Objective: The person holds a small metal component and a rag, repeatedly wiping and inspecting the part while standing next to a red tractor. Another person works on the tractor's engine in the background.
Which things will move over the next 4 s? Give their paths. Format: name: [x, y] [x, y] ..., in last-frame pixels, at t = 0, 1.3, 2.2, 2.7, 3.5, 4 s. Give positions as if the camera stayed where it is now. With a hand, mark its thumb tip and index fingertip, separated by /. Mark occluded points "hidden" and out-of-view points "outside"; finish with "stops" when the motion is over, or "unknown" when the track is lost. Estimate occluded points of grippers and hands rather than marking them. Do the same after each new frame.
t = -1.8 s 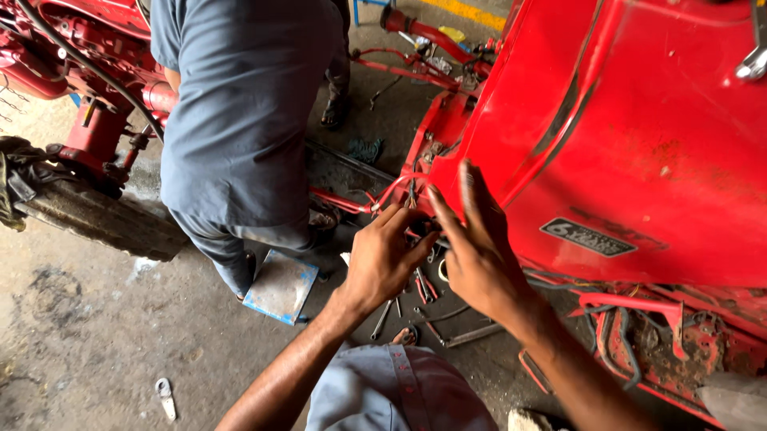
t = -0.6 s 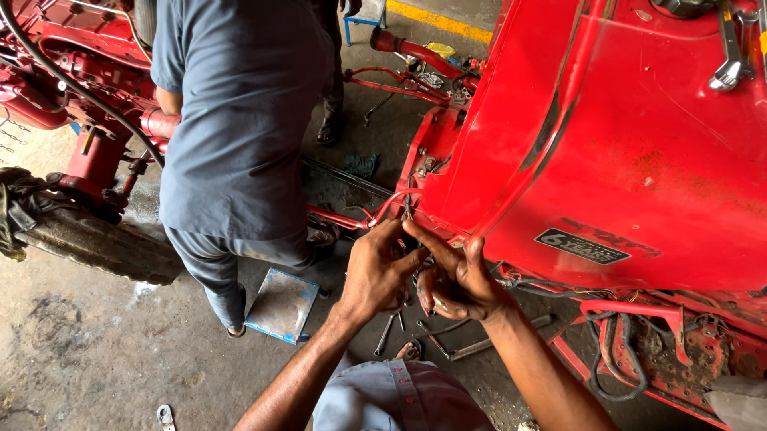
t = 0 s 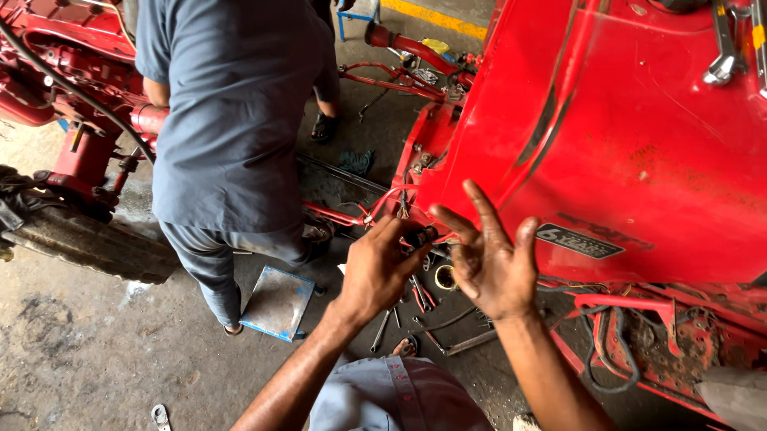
small metal component: [419, 237] [424, 254] [421, 248] [423, 250] [426, 245] [433, 241]
left hand: [428, 248]/[420, 228] [423, 269]/[419, 249] [418, 261]/[416, 255] [423, 261]/[417, 253] [426, 250]/[417, 247] [424, 250]/[421, 225]
right hand: [545, 220]/[472, 183] [526, 218]/[477, 183] [465, 264]/[445, 242] [465, 266]/[443, 233] [438, 259]/[432, 230] [448, 249]/[434, 244]

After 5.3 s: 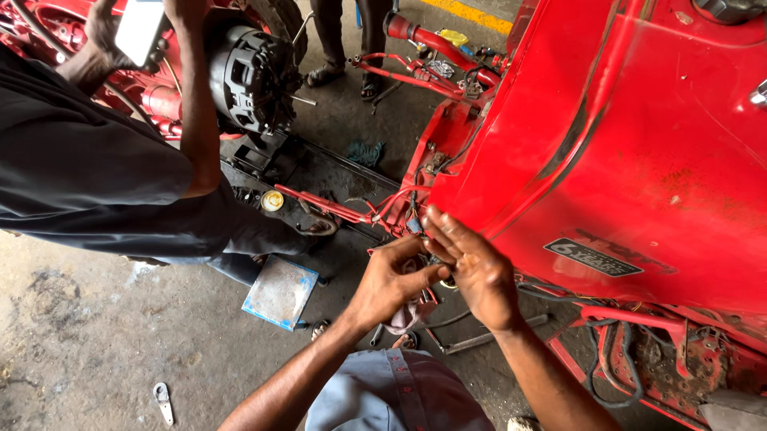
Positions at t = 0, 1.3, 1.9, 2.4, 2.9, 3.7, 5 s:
small metal component: [431, 260] [438, 254] [397, 229] [422, 249] [437, 256] [431, 259] [420, 245]
pale pink rag: [406, 315] [404, 315] [385, 289] [335, 266] [344, 245] [395, 277] [391, 306]
left hand: [444, 274]/[435, 261] [439, 278]/[430, 254] [410, 248]/[396, 228] [424, 266]/[414, 247] [427, 275]/[438, 237] [432, 284]/[428, 242] [411, 244]/[421, 257]
right hand: [498, 272]/[448, 215] [547, 257]/[475, 184] [492, 275]/[481, 187] [410, 308]/[434, 201] [515, 216]/[444, 203] [470, 255]/[455, 236] [432, 271]/[429, 248]

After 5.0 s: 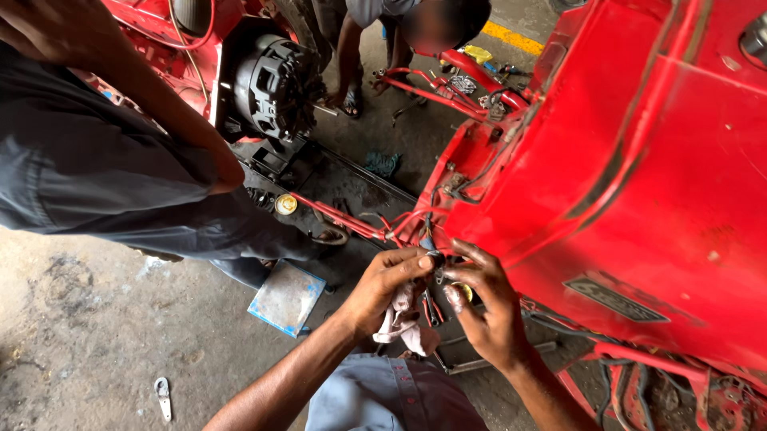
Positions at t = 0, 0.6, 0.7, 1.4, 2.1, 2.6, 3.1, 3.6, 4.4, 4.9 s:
small metal component: [437, 262] [387, 217] [380, 209] [389, 175] [406, 161] [408, 176] [416, 187] [371, 207] [372, 321] [416, 321]
pale pink rag: [404, 323] [348, 252] [344, 245] [349, 209] [367, 200] [374, 218] [374, 233] [327, 259] [312, 373] [364, 375]
left hand: [428, 262]/[437, 274] [378, 208]/[392, 221] [376, 202]/[385, 216] [374, 170]/[379, 180] [393, 160]/[401, 160] [396, 176]/[401, 174] [402, 193]/[407, 188] [357, 218]/[359, 203] [356, 334]/[356, 314] [402, 334]/[404, 318]
right hand: [448, 289]/[447, 267] [389, 229]/[386, 203] [383, 224]/[385, 193] [395, 184]/[400, 173] [438, 166]/[428, 155] [413, 189]/[421, 171] [422, 199]/[429, 179] [405, 230]/[400, 208] [385, 339]/[395, 315] [424, 347]/[432, 322]

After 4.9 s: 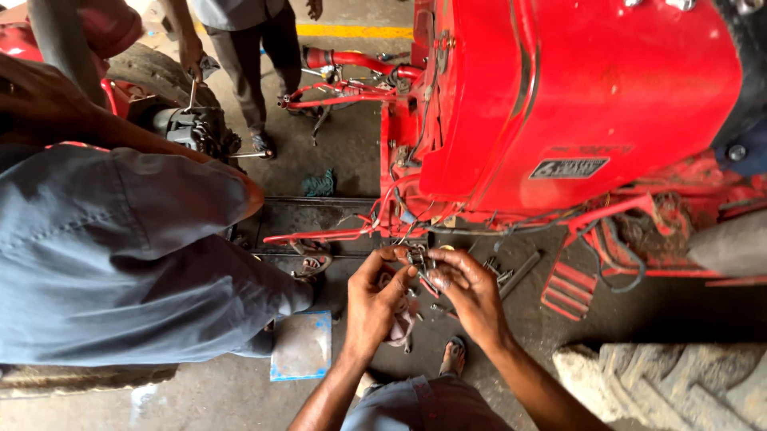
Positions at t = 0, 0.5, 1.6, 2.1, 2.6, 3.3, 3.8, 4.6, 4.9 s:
small metal component: [418, 257] [440, 251] [432, 241] [429, 247] [428, 246] [424, 270] [426, 257] [413, 254] [412, 255]
pale pink rag: [400, 318] [426, 320] [416, 305] [418, 310] [418, 315] [410, 338] [411, 332] stops
left hand: [413, 270]/[408, 259] [440, 267]/[427, 246] [428, 254]/[417, 233] [429, 256]/[423, 233] [427, 261]/[421, 238] [427, 277]/[417, 260] [419, 271]/[413, 258] [407, 265]/[402, 245] [410, 265]/[407, 248]
right hand: [435, 275]/[430, 254] [457, 256]/[449, 237] [443, 249]/[433, 231] [442, 251]/[432, 242] [444, 255]/[435, 254] [432, 268]/[423, 260] [441, 254]/[434, 249] [431, 252]/[425, 239] [431, 251]/[424, 240]

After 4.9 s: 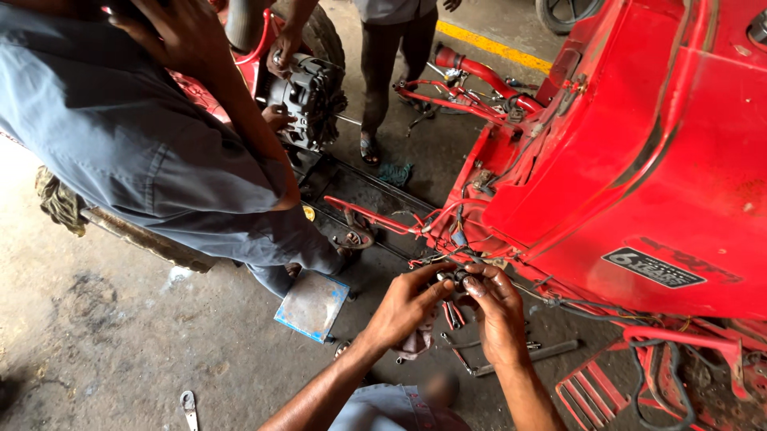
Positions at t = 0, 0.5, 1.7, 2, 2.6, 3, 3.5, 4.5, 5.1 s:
small metal component: [453, 277] [453, 280] [451, 276] [453, 274] [451, 276] [455, 277] [463, 289] [453, 281] [460, 271]
pale pink rag: [415, 340] [412, 340] [414, 339] [413, 335] [416, 331] [417, 340] [429, 345] [382, 299] [411, 328]

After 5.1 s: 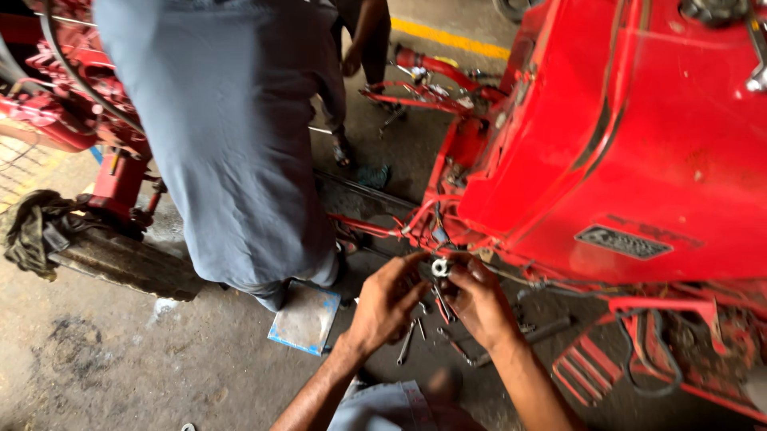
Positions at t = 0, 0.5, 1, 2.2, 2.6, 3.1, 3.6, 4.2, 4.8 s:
small metal component: [439, 268] [446, 279] [472, 286] [525, 302] [508, 299] [502, 306] [504, 300] [500, 296] [500, 280]
pale pink rag: [397, 332] [404, 334] [435, 344] [493, 365] [479, 365] [477, 373] [476, 369] [476, 362] [467, 346]
left hand: [426, 287]/[424, 255] [437, 291]/[440, 263] [463, 299]/[463, 275] [520, 311]/[514, 287] [501, 311]/[498, 288] [496, 318]/[493, 294] [497, 314]/[493, 290] [497, 312]/[495, 286] [489, 292]/[481, 266]
right hand: [455, 273]/[450, 259] [456, 286]/[453, 269] [480, 301]/[480, 279] [529, 311]/[528, 287] [516, 310]/[511, 285] [510, 315]/[506, 292] [513, 310]/[510, 286] [511, 303]/[507, 281] [514, 288]/[497, 280]

